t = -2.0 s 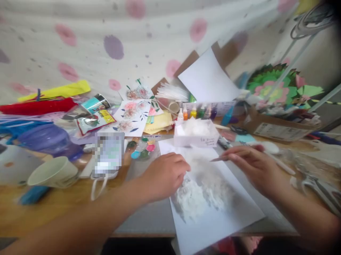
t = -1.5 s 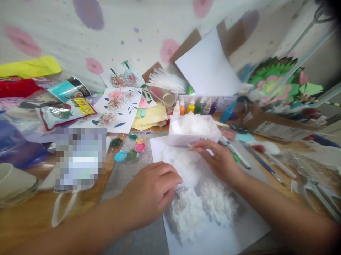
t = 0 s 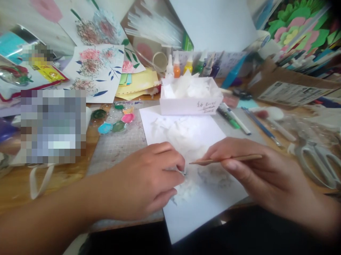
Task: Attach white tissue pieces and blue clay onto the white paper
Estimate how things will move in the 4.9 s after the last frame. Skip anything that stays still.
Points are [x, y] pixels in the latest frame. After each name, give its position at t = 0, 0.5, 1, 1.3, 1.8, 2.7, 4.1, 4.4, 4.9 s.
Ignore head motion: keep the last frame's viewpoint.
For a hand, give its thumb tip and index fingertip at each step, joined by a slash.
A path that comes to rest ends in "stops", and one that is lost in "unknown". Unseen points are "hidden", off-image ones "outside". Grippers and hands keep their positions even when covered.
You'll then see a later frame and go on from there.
thin wooden stick: [226, 159] [226, 165] [213, 177] [214, 183] [218, 168] [218, 170] [201, 135] [208, 126] [206, 170]
left hand: [174, 188]/[181, 189] [177, 197]/[187, 196] [175, 201]/[182, 203] [179, 190]/[187, 189] [177, 192]/[188, 193] [169, 187]/[180, 194] [169, 194]/[169, 192] [168, 196]/[168, 194] [168, 196]/[171, 195]
right hand: [223, 164]/[212, 159] [222, 174]/[209, 165] [210, 187]/[200, 182] [210, 195]/[198, 190] [214, 175]/[207, 172] [215, 178]/[203, 172] [195, 136]/[191, 137] [204, 127]/[201, 130] [208, 173]/[202, 176]

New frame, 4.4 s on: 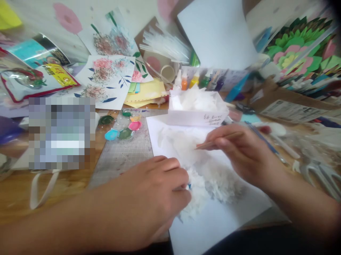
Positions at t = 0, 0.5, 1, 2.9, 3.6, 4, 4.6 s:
thin wooden stick: [220, 140] [221, 187] [223, 176] hidden hidden hidden [228, 124]
pile of loose white tissue pieces: [178, 140] [178, 140] [178, 140] [178, 140] [178, 140] [178, 140] [190, 137]
left hand: [176, 212]/[176, 211] [177, 212]/[179, 211] [178, 213]/[180, 210] [182, 223]/[192, 197] [194, 216]/[198, 182] [170, 155]/[165, 137] [188, 150]/[183, 131]
right hand: [216, 141]/[211, 144] [222, 191]/[217, 194] [221, 181]/[217, 180] unknown

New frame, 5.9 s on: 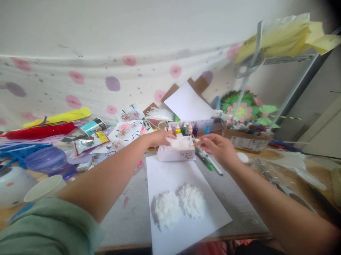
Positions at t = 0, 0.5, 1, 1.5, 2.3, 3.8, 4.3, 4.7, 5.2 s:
thin wooden stick: [204, 143] [209, 141] [215, 141] [220, 144] [227, 157] [227, 162] [225, 163] [226, 159] [222, 160]
white box of tissue pieces: [176, 149] [176, 149] [176, 149] [176, 149] [176, 149] [178, 149] [178, 151] [161, 141] [134, 134]
left hand: [172, 143]/[173, 139] [179, 139]/[179, 136] [182, 132]/[180, 129] [178, 141]/[176, 138] [166, 142]/[164, 140] [172, 145]/[170, 142] [166, 155]/[165, 151] [144, 146]/[144, 144] [121, 138]/[119, 134]
right hand: [203, 138]/[200, 142] [216, 134]/[212, 137] [229, 137]/[224, 140] [231, 141]/[225, 143] [229, 151]/[223, 151] [228, 160]/[221, 162] [224, 161]/[218, 163] [227, 158]/[221, 158] [221, 157]/[216, 159]

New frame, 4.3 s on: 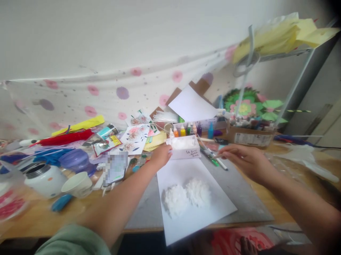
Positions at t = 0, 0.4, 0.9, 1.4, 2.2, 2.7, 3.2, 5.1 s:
thin wooden stick: [225, 155] [226, 151] [222, 152] [223, 152] [225, 151] [225, 152] [227, 152] [229, 169]
white box of tissue pieces: [184, 149] [167, 140] [144, 135] [150, 138] stops
left hand: [172, 153]/[171, 149] [153, 145]/[152, 143] [132, 139]/[130, 136] [141, 140]/[140, 137] [168, 142]/[167, 138] [146, 135]/[145, 132] [174, 165]/[173, 163] [149, 167]/[153, 166]
right hand: [224, 153]/[219, 156] [226, 150]/[221, 151] [220, 149]/[217, 152] [223, 151]/[220, 153] [222, 150]/[219, 152] [223, 151]/[220, 153] [222, 151]/[219, 153] [226, 166]/[227, 175]

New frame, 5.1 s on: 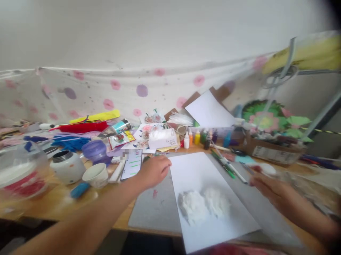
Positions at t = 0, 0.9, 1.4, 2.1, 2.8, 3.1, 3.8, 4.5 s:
white paper sheet with tissue flowers: [207, 198] [207, 198] [205, 196] [215, 199] [223, 192] [208, 213] [202, 213] [202, 213]
thin wooden stick: [256, 181] [261, 224] [264, 232] hidden hidden hidden [223, 164] [218, 167]
left hand: [167, 165]/[171, 166] [176, 241]/[180, 200] [180, 236]/[183, 211] [175, 216]/[177, 204] [201, 200]/[188, 170] [178, 221]/[177, 193] [202, 183]/[206, 173] [200, 184]/[204, 178]
right hand: [252, 178]/[252, 187] [253, 222]/[254, 215] [258, 236]/[258, 226] [249, 232]/[263, 254] [253, 138]/[253, 141] [194, 156]/[192, 152] [217, 164]/[220, 169] [213, 167]/[213, 169]

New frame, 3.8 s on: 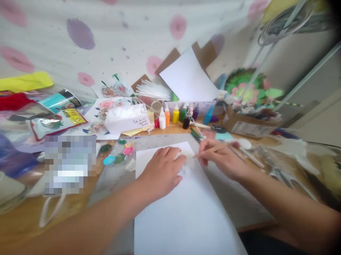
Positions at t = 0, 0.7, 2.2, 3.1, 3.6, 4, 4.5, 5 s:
white paper sheet with tissue flowers: [178, 205] [178, 205] [178, 205] [178, 205] [178, 205] [178, 205] [193, 209] [222, 235]
thin wooden stick: [205, 152] [198, 153] [193, 154] [193, 152] [199, 148] [208, 223] outside [271, 208]
small white tissue piece: [131, 165] [131, 165] [131, 165] [131, 165] [131, 165] [131, 165] [131, 165] [140, 158]
small bit of blue clay: hidden hidden [183, 162] [183, 160] [157, 195] stops
left hand: [179, 175]/[184, 161] [176, 176]/[181, 168] [177, 177]/[183, 167] [178, 177]/[182, 177] [181, 179]/[181, 178] [186, 221]/[180, 217] outside [139, 169]/[138, 161]
right hand: [198, 152]/[202, 157] [192, 155]/[192, 158] [192, 152]/[193, 159] [191, 150]/[193, 159] [198, 146]/[196, 153] [205, 222]/[191, 217] outside [286, 238]/outside

